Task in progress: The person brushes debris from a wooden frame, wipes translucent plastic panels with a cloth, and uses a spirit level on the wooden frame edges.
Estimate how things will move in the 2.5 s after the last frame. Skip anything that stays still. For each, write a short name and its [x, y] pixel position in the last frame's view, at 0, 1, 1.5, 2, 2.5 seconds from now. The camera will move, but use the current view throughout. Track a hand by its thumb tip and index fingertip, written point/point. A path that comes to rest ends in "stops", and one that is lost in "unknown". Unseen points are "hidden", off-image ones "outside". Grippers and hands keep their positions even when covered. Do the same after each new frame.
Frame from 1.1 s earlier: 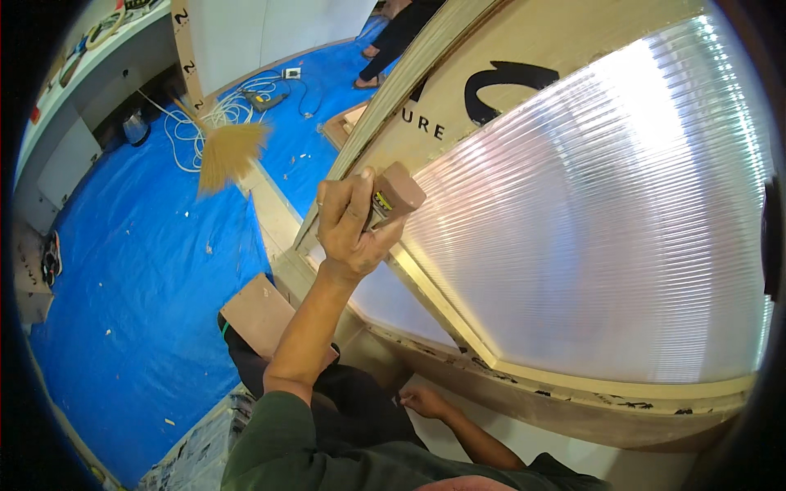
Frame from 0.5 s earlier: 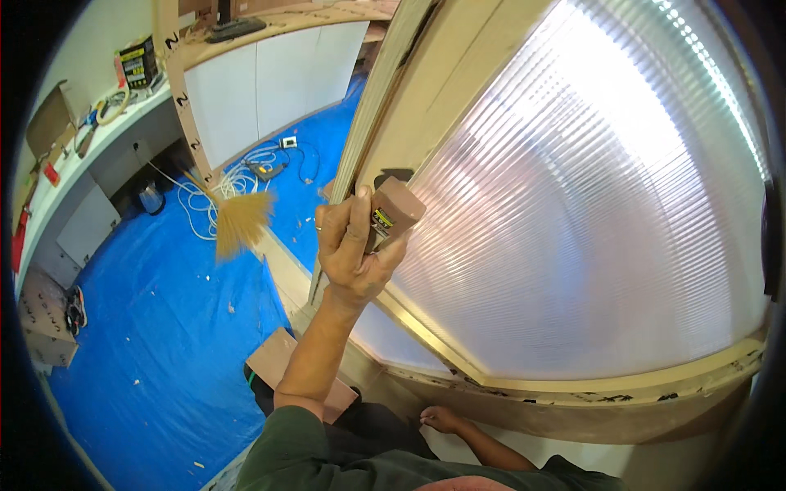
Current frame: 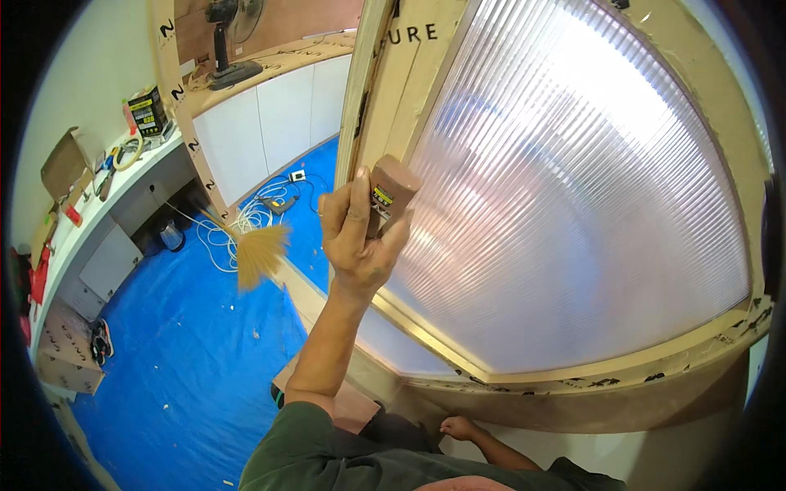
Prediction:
small wooden hand plane with yellow-black label: [388, 194] [457, 12] outside [247, 251] [231, 337]
left hand: [400, 211]/[365, 169] [472, 50]/outside outside [224, 248]/[253, 232] [229, 334]/[235, 334]
right hand: [437, 431]/[439, 429] [425, 435]/[428, 434] [419, 438]/[424, 437] [407, 347]/[412, 345] [434, 135]/[445, 148]

